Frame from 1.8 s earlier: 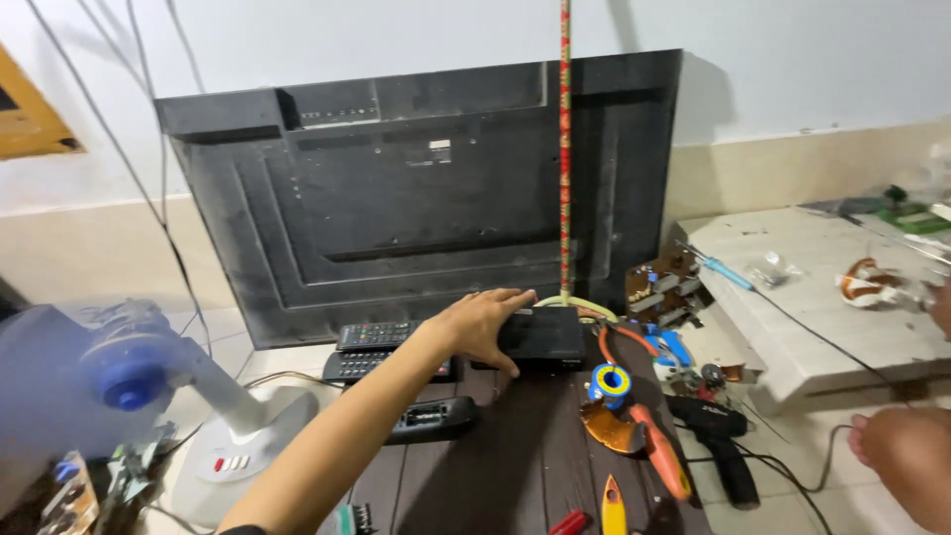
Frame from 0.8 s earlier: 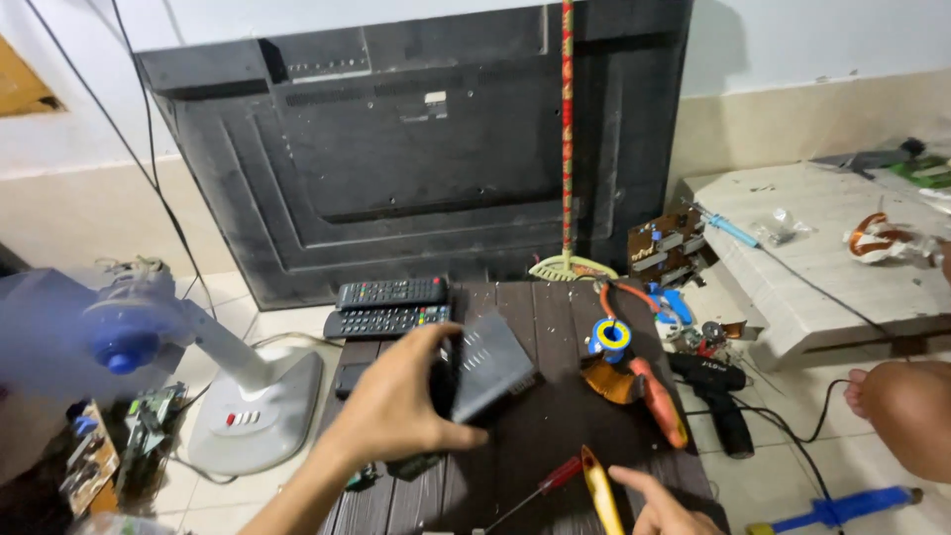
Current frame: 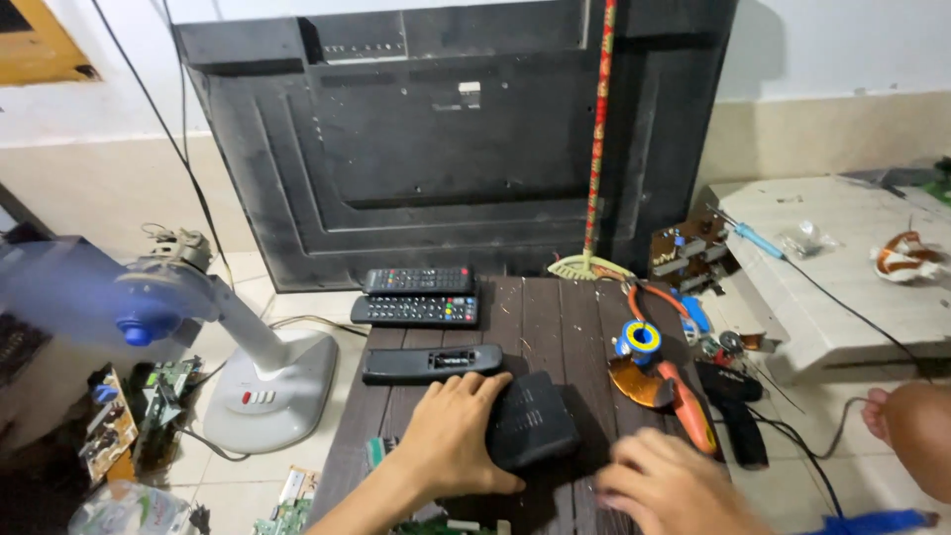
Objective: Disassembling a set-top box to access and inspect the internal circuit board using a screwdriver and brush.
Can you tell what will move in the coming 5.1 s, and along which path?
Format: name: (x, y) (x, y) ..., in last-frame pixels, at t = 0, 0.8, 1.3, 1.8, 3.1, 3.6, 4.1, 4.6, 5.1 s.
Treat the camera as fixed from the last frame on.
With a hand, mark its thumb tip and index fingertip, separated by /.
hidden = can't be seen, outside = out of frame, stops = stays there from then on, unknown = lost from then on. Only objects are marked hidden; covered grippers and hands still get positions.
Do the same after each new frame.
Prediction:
set-top box (metal chassis with circuit board): (513, 424) (506, 437) (538, 434) (545, 449) (544, 435) (550, 432) (569, 431) (543, 383) (484, 365)
red-handled screwdriver: (578, 427) (544, 333) stops
yellow-handled paintbrush: (640, 482) (640, 482) (715, 487) (616, 401) (597, 481) (614, 507) (762, 510) (700, 494) (675, 531)
left hand: (512, 486)/(504, 373) (472, 511)/(449, 392) (521, 511)/(472, 402) (528, 519)/(481, 412) (529, 525)/(446, 368) (529, 533)/(445, 359) (601, 466)/(562, 347) (553, 410)/(524, 303) (488, 366)/(453, 279)
right hand: (609, 495)/(606, 486) (596, 351)/(606, 346) outside/(728, 508) (604, 405)/(605, 398) (596, 470)/(599, 461) (623, 499)/(623, 484) (732, 505)/(730, 489) (652, 480)/(669, 473) (629, 512)/(635, 502)

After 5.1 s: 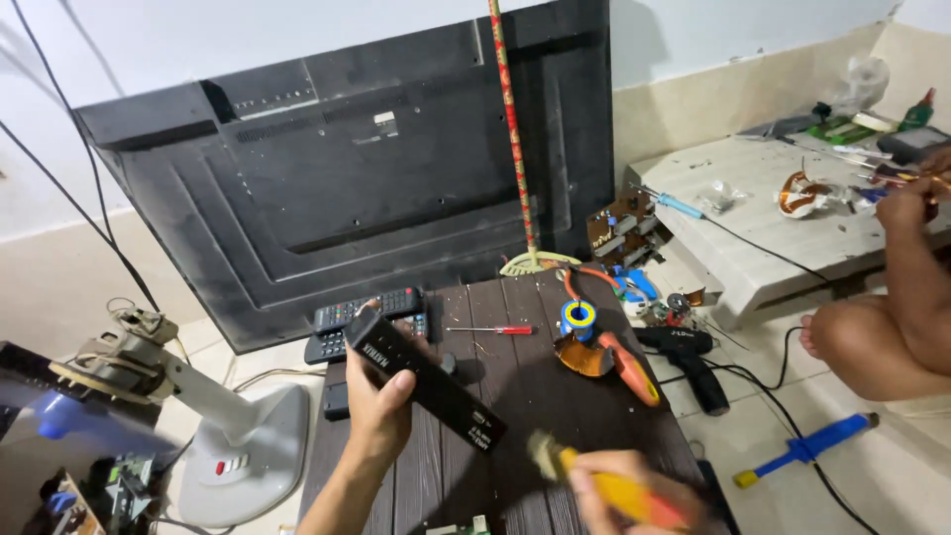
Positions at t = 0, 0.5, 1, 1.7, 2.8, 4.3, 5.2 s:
set-top box (metal chassis with circuit board): (421, 379) (434, 395) (425, 422) (449, 449) (398, 427) (500, 389) (483, 385)
yellow-handled paintbrush: (606, 484) (568, 481) (610, 475) (565, 474) (596, 424) (585, 413) (585, 413)
left hand: (420, 379)/(377, 304) (412, 389)/(389, 321) (432, 458)/(403, 325) (461, 440)/(455, 359) (326, 423)/(396, 307) (546, 426)/(472, 304) (471, 391)/(436, 347)
right hand: (578, 481)/(578, 470) (586, 475)/(554, 460) (566, 472)/(571, 467) (557, 480)/(561, 463) (570, 433)/(565, 423) (538, 455)/(548, 409) (518, 456)/(539, 424)

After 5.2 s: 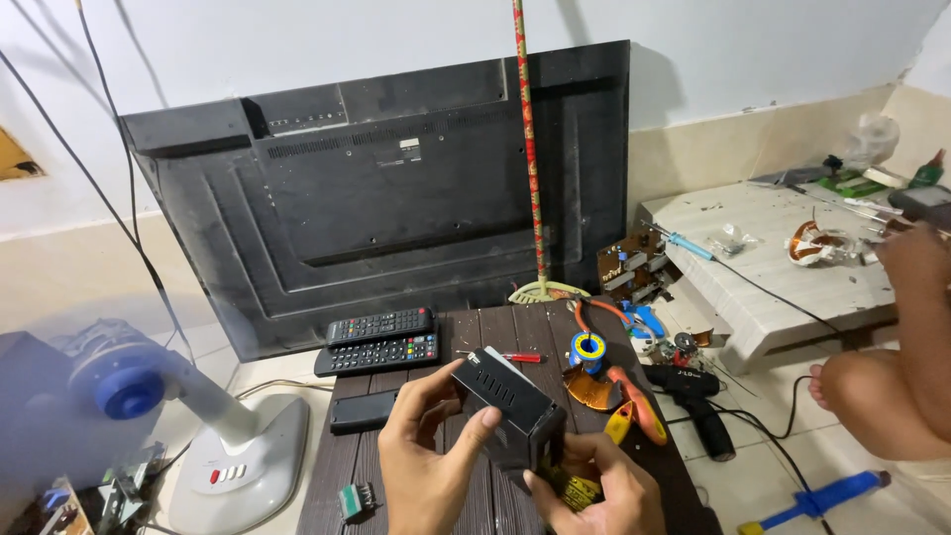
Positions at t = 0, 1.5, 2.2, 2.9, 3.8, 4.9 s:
set-top box (metal chassis with circuit board): (508, 412) (501, 444) (476, 424) (468, 435) (459, 428) (466, 408)
vented metal set-top box cover: hidden hidden hidden hidden (445, 429) (440, 403)
black front panel with green circuit strip: hidden hidden hidden hidden (523, 413) (514, 395)
left hand: (498, 416)/(464, 369) (505, 372)/(481, 394) (475, 415)/(408, 349) (454, 394)/(442, 379) (425, 345)/(428, 362) (474, 421)/(413, 346)
right hand: (537, 487)/(561, 456) (522, 451)/(517, 395) (513, 442)/(507, 390) (501, 458)/(509, 405) (518, 444)/(515, 379) (492, 414)/(492, 389)

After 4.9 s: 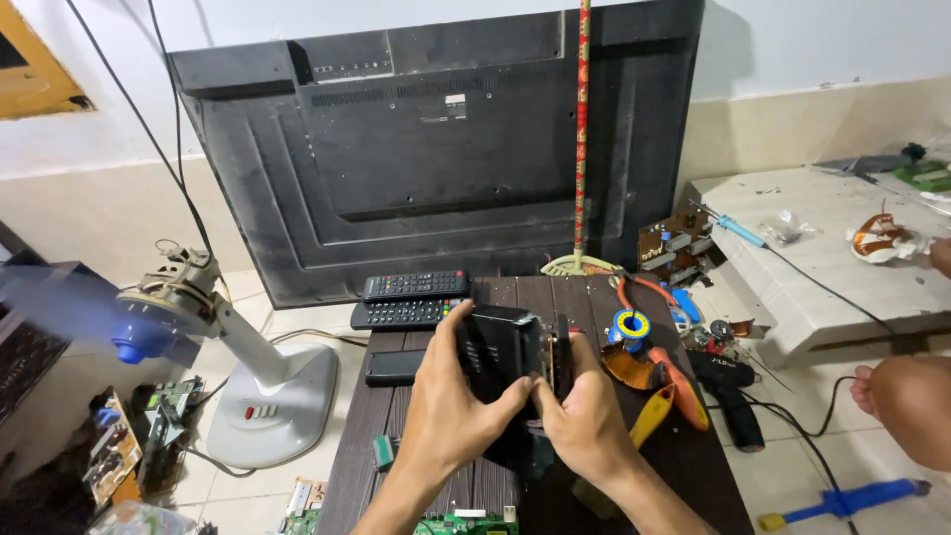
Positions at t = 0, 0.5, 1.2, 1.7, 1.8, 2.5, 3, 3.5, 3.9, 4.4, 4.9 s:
set-top box (metal chassis with circuit board): (513, 372) (531, 386) (542, 391) (607, 335) (591, 356) (566, 387) (562, 391) (540, 385) stops
vented metal set-top box cover: (487, 364) (459, 401) (477, 397) (467, 385) (472, 386) (453, 295) (453, 335) (427, 349) stops
black front panel with green circuit strip: (562, 364) (601, 346) (616, 349) (682, 326) (656, 341) (628, 367) (623, 373) (599, 373) (604, 399) (596, 416) (593, 407)
left hand: (522, 385)/(465, 304) (460, 374)/(460, 299) (467, 358)/(482, 305) (448, 341)/(483, 343) (454, 339)/(470, 328) (466, 262)/(472, 258) (467, 292)/(475, 288) (507, 355)/(525, 331) (502, 366)/(506, 336) stops
right hand: (537, 381)/(539, 356) (565, 369)/(566, 340) (577, 376)/(578, 344) (642, 333)/(646, 321) (621, 346)/(621, 326) (601, 370)/(592, 358) (598, 373)/(589, 355) (586, 381)/(572, 362) (608, 370)/(595, 345) (612, 373)/(577, 361) (609, 379)/(576, 352)

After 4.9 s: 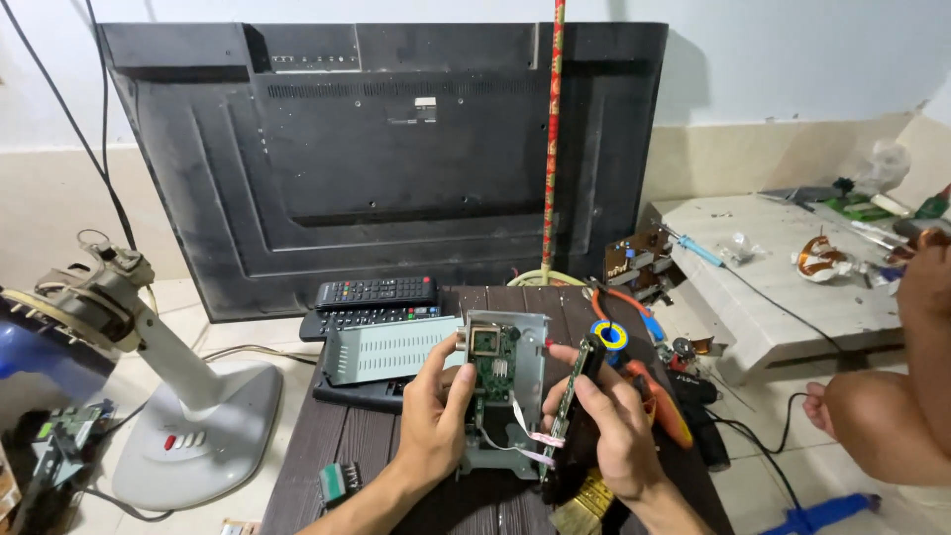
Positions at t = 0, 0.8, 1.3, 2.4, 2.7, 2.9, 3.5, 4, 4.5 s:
set-top box (metal chassis with circuit board): (505, 391) (497, 387) (482, 386) (471, 374) (476, 372) (476, 367) (444, 360) (476, 390) (490, 404)
black front panel with green circuit strip: (569, 413) (550, 402) hidden (537, 368) (537, 368) (537, 368) (555, 417) (542, 401) (542, 401)
left hand: (467, 375)/(468, 336) (470, 373)/(472, 347) (479, 407)/(460, 360) (474, 388)/(463, 354) (478, 392)/(472, 358) (472, 385)/(466, 348) (394, 339)/(431, 333) (440, 364)/(466, 351) (468, 390)/(486, 366)
right hand: (586, 381)/(548, 354) (549, 395)/(578, 329) (508, 416)/(516, 419) (486, 439)/(493, 419) (485, 434)/(489, 432) (494, 429)/(501, 435) (531, 414)/(562, 381) (550, 371)/(557, 355) (518, 397)/(514, 396)

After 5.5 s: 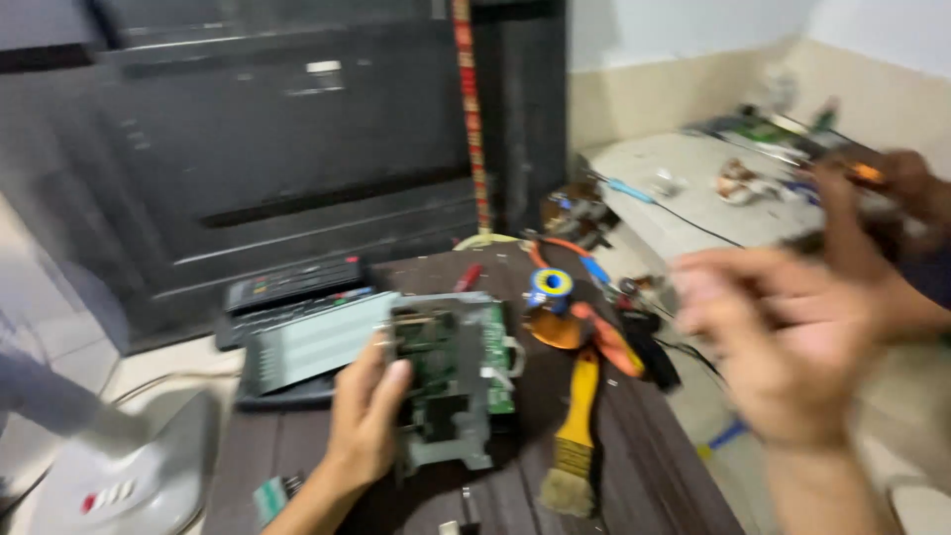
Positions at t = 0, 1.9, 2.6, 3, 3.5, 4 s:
set-top box (metal chassis with circuit board): (441, 382) (390, 351) (418, 375) (413, 360) (424, 359) (424, 358)
red-handled screwdriver: (467, 281) (467, 281) (464, 273) (571, 368) (524, 392) (522, 393)
left hand: (404, 370)/(419, 324) (340, 342)/(362, 344) (401, 362)/(381, 332) (422, 375)/(395, 305) (431, 378)/(415, 320) (432, 380)/(412, 319)
right hand: (697, 294)/(685, 272) outside (475, 272)/(470, 262) (564, 367)/(536, 338) (547, 412)/(533, 384) (544, 411)/(528, 387)

